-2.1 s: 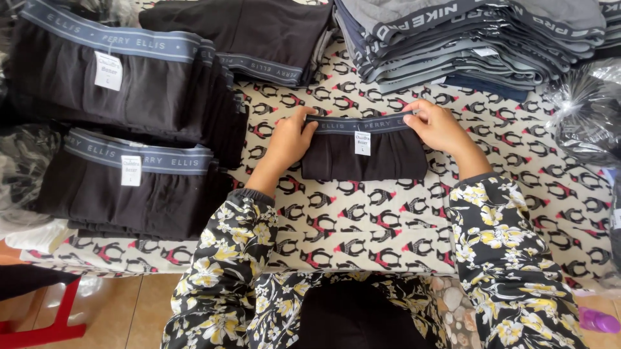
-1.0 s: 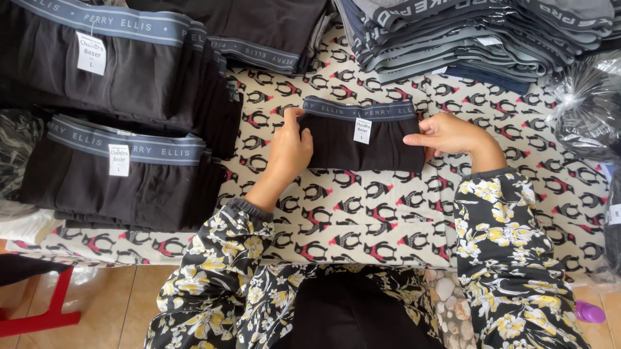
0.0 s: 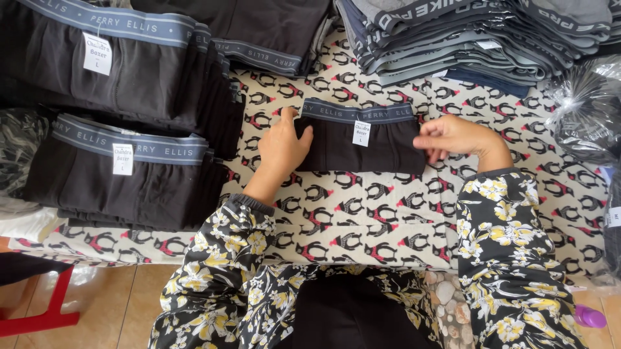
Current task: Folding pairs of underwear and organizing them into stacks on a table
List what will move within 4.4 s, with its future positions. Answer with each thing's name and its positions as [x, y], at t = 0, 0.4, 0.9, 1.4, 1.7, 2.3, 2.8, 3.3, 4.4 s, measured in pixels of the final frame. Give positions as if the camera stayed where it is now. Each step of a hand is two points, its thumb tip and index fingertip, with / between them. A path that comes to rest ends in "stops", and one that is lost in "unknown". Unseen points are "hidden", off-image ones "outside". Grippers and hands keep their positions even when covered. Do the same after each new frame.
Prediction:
left hand: [309, 128]/[294, 116] [309, 107]/[307, 102] [313, 109]/[311, 101] [314, 111]/[308, 99] [334, 121]/[326, 105] [366, 159]/[349, 128] [365, 161]/[350, 131] [364, 161]/[351, 131] [363, 157]/[355, 134]
right hand: [414, 145]/[422, 149] [411, 109]/[413, 106] [417, 109]/[415, 93] [414, 110]/[413, 97] [407, 115]/[408, 100] [370, 161]/[379, 111] [366, 154]/[366, 134] [372, 143]/[365, 141] [372, 130]/[362, 118]

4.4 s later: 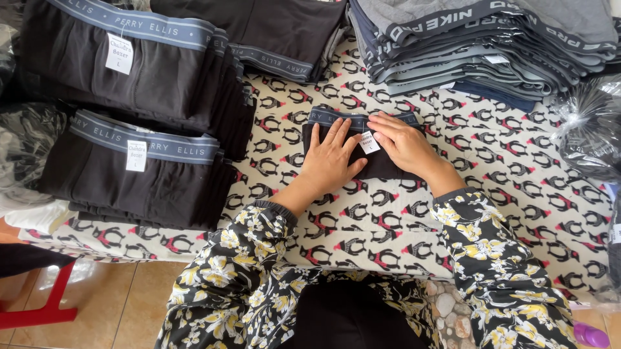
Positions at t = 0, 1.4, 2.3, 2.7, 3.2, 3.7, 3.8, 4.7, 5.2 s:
left hand: [366, 161]/[359, 138] [358, 128]/[353, 114] [358, 128]/[353, 113] [358, 128]/[354, 113] [353, 135]/[352, 113] [331, 126]/[334, 107] [329, 125]/[332, 106] [372, 169]/[361, 128] [371, 171]/[361, 130]
right hand: [376, 135]/[367, 123] [412, 120]/[414, 110] [413, 113]/[416, 101] [371, 178]/[377, 115] [381, 187]/[378, 117] [380, 188]/[378, 118] [380, 188]/[378, 118] [380, 189]/[378, 119] [376, 175]/[377, 116]

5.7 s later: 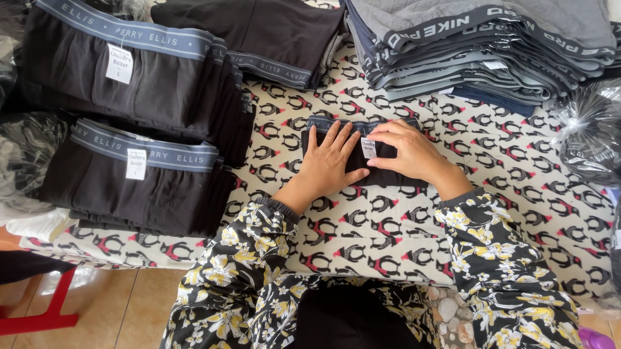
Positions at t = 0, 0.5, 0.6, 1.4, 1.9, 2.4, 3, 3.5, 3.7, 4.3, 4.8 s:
left hand: [369, 173]/[357, 133] [362, 163]/[359, 135] [362, 163]/[359, 136] [361, 161]/[350, 130] [342, 160]/[337, 130] [343, 170]/[335, 132] [324, 176]/[317, 123] [321, 168]/[316, 125] [310, 127]/[303, 121] [312, 128]/[306, 129] [311, 128]/[305, 133]
right hand: [370, 164]/[370, 139] [367, 158]/[367, 139] [370, 152]/[369, 135] [372, 150]/[365, 126] [370, 151]/[364, 126] [373, 154]/[368, 125] [395, 171]/[396, 121] [398, 162]/[401, 118] [417, 130]/[420, 115] [413, 132]/[418, 128] [418, 135]/[417, 118]

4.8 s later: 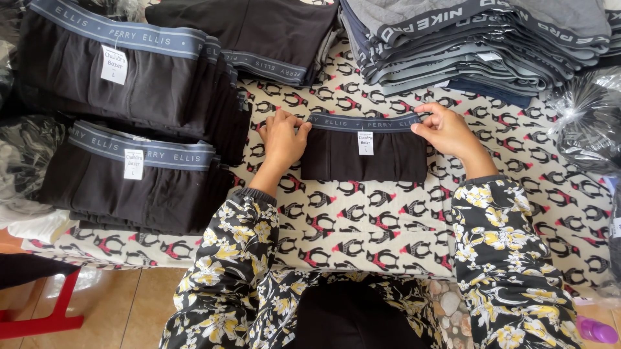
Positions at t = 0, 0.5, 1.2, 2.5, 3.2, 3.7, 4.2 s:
left hand: [307, 125]/[302, 130] [323, 130]/[314, 116] [363, 169]/[348, 129] [360, 164]/[354, 134] [361, 128]/[355, 117] [358, 120]/[350, 117] [360, 119]/[352, 117]
right hand: [417, 130]/[416, 113] [398, 131]/[400, 109] [366, 168]/[367, 127] [369, 147]/[363, 138] [370, 151]/[365, 139] [376, 141]/[370, 126] [388, 124]/[391, 119]

